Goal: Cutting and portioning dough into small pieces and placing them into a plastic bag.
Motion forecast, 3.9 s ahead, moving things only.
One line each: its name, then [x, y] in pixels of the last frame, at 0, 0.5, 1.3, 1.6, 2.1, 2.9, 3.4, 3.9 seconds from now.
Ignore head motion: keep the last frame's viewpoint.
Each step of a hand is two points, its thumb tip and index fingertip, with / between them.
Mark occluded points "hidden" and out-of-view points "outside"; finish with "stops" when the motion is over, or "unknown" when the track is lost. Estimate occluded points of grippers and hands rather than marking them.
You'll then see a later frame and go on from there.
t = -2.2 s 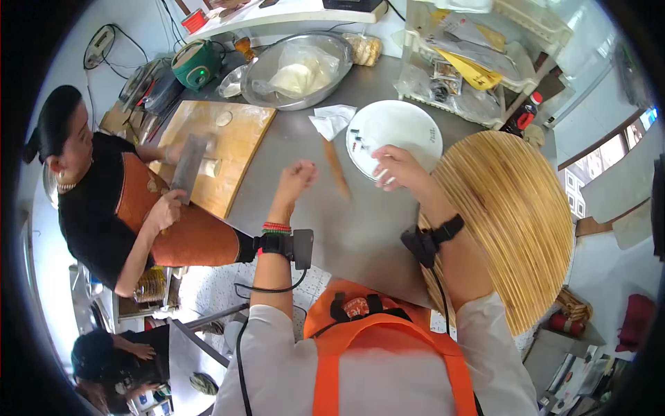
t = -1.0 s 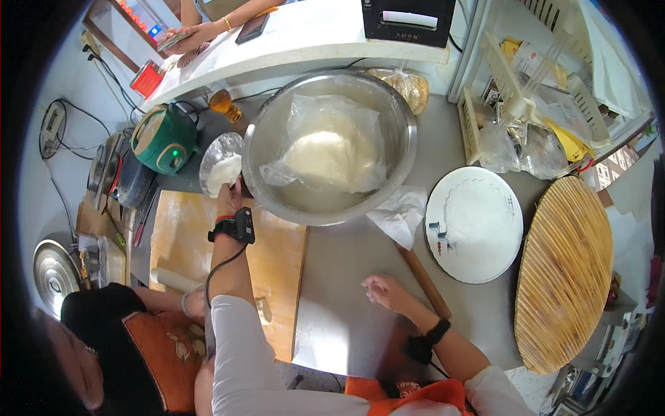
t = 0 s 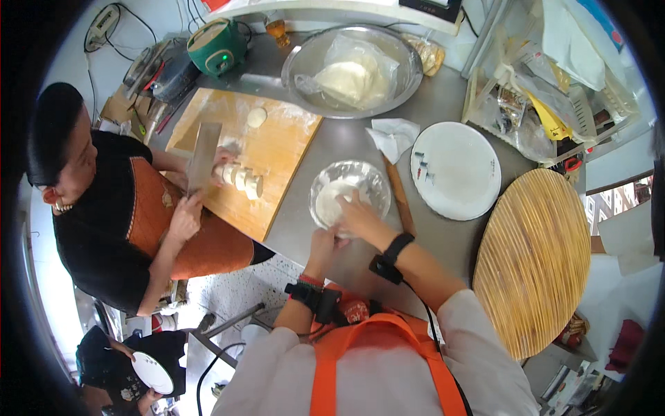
small metal flour bowl: [350, 197] [337, 207] stops
dough piece: [253, 186] [253, 186] [253, 186] hidden hidden [271, 159] [277, 157] [277, 157]
dough piece: [242, 179] [242, 179] [250, 163] [253, 160] [247, 149] stops
left hand: [336, 228]/[343, 230] [332, 227]/[337, 233] [264, 173]/[246, 170] [259, 173]/[250, 160] [267, 186]/[258, 184] [265, 192]/[259, 182] [244, 178]/[228, 170] [245, 199]/[237, 190]
right hand: [340, 225]/[342, 201] [343, 206]/[348, 206] [292, 174]/[295, 174] [245, 148]/[248, 142] [239, 137]/[239, 135] [277, 152]/[265, 148] [345, 211]/[346, 199] [276, 176]/[282, 179]

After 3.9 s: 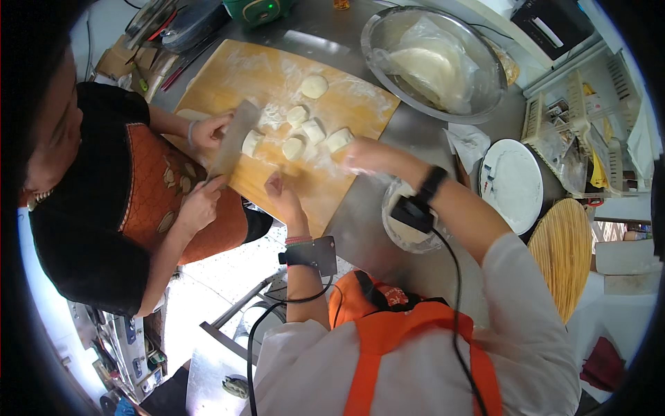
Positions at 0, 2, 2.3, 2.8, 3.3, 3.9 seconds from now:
dough piece: [293, 148] [293, 148] [293, 148] [293, 148] [293, 148] [312, 150]
left hand: [287, 184]/[276, 172] [307, 200]/[305, 186] [310, 193]/[305, 181] [301, 199]/[297, 184] [321, 189]/[320, 175] [302, 158]/[297, 139]
right hand: [345, 167]/[350, 171] [219, 103]/[222, 98] [250, 88]/[248, 86] [243, 113]/[244, 111] [271, 58]/[268, 63] [399, 199]/[393, 191]

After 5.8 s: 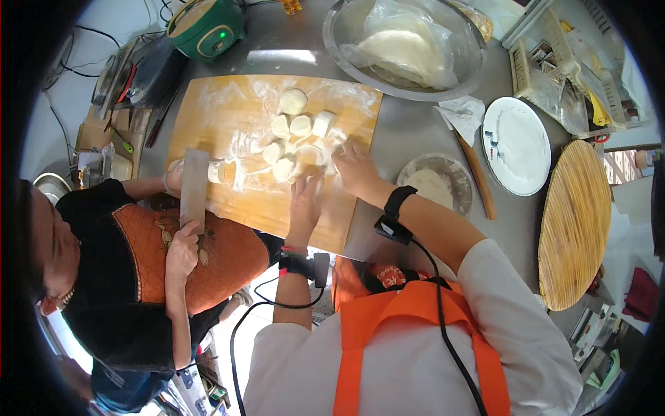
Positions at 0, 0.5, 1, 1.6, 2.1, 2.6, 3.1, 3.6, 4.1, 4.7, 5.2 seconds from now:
dough piece: [339, 152] [335, 146] [331, 154] [333, 153] [334, 154] [340, 151] [336, 144] [346, 137] [337, 138] [337, 141] [347, 98]
dough piece: [308, 183] [309, 185] [306, 186] [306, 190] [308, 191] [311, 183] [303, 186] [309, 162] [311, 180] [312, 182] [330, 183]
left hand: [322, 197]/[315, 172] [324, 193]/[317, 177] [320, 199]/[314, 180] [318, 199]/[313, 177] [319, 199]/[309, 176] [317, 191]/[307, 171] [318, 191]/[293, 176] [325, 169]/[309, 150] [333, 169]/[309, 147] [331, 191]/[310, 174] [350, 179]/[332, 155]
right hand: [343, 173]/[333, 151] [341, 172]/[326, 157] [340, 177]/[325, 168] [330, 171]/[331, 160] [336, 177]/[333, 157] [340, 171]/[333, 158] [334, 170]/[322, 151] [328, 145]/[332, 128] [314, 139]/[322, 111] [333, 175]/[320, 164] [321, 131]/[312, 108]

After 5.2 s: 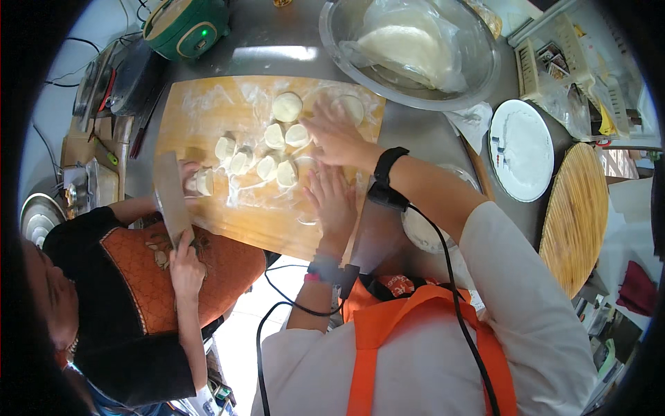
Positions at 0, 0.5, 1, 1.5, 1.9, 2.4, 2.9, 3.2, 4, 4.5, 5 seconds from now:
dough piece: [326, 142] [328, 151] [331, 160] [334, 173] [336, 168] [339, 170] [339, 167] [342, 181] [342, 185] [339, 174] [327, 143]
dough piece: [332, 196] [347, 146] [342, 133] stops
dough piece: [287, 173] [287, 173] [305, 187] [303, 192] [297, 198] [301, 201] [300, 209] [293, 202] [301, 207] [304, 192] [307, 165]
left hand: [353, 190]/[334, 165] [333, 157]/[323, 134] [312, 201]/[309, 181] [312, 201]/[291, 184] [315, 203]/[287, 186] [310, 215]/[306, 191] [312, 221]/[303, 196] [308, 189]/[296, 166] [306, 217]/[283, 197] [317, 197]/[294, 179] [322, 172]/[301, 155]
right hand: [320, 139]/[310, 114] [351, 149]/[358, 123] [327, 174]/[326, 161] [330, 185]/[330, 159] [335, 186]/[332, 165] [342, 183]/[339, 167] [337, 185]/[331, 172] [339, 149]/[348, 137] [334, 174]/[325, 148] [326, 186]/[311, 166] [324, 165]/[309, 151]

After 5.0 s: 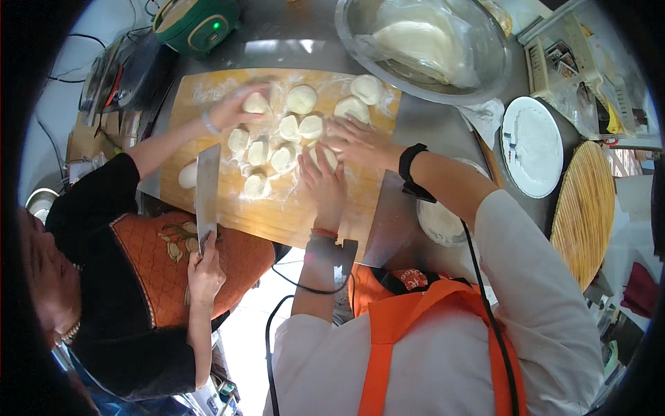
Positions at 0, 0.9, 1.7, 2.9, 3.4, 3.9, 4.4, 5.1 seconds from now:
dough piece: [311, 127] [349, 175] [341, 187] [349, 181] [345, 174] [350, 181] [352, 178] [352, 171]
dough piece: [284, 158] [323, 204] [316, 218] [319, 200] [326, 208] [330, 207] [311, 200] [313, 185]
dough piece: [289, 128] [289, 128] [289, 128] [289, 128] [289, 128] [289, 128] [289, 128] [333, 209]
left hand: [338, 165]/[317, 147] [335, 209]/[331, 195] [329, 225]/[319, 203] [332, 180]/[309, 160] [298, 188]/[275, 176] [344, 212]/[315, 194] [318, 181]/[292, 164] [335, 213]/[322, 195]
right hand: [340, 158]/[325, 144] [348, 176]/[344, 164] [353, 199]/[340, 182] [362, 152]/[366, 142] [323, 167]/[320, 144] [346, 169]/[338, 142] [341, 179]/[326, 159] [354, 194]/[344, 179]

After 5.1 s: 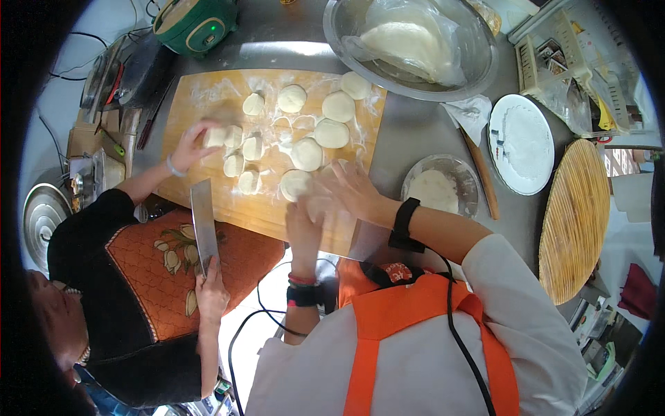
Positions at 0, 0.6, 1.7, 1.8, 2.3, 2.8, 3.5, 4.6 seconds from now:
dough piece: [315, 206] [315, 198] [320, 202] [317, 199] [321, 194] [314, 186] [309, 182] [309, 182]
dough piece: [215, 136] [215, 136] [215, 136] [215, 136] [215, 136] [296, 133] [325, 209] [333, 202]
left hand: [317, 211]/[305, 194] [325, 205]/[322, 185] [330, 199]/[313, 177] [334, 181]/[311, 159] [337, 182]/[310, 164] [322, 187]/[302, 168] [271, 193]/[260, 183] [283, 177]/[264, 158]
right hand: [336, 192]/[325, 178] [350, 169]/[341, 153] [357, 187]/[347, 178] [362, 181]/[354, 172] [322, 146]/[317, 133] [306, 149]/[300, 131] [327, 219]/[318, 210] [336, 218]/[323, 211]

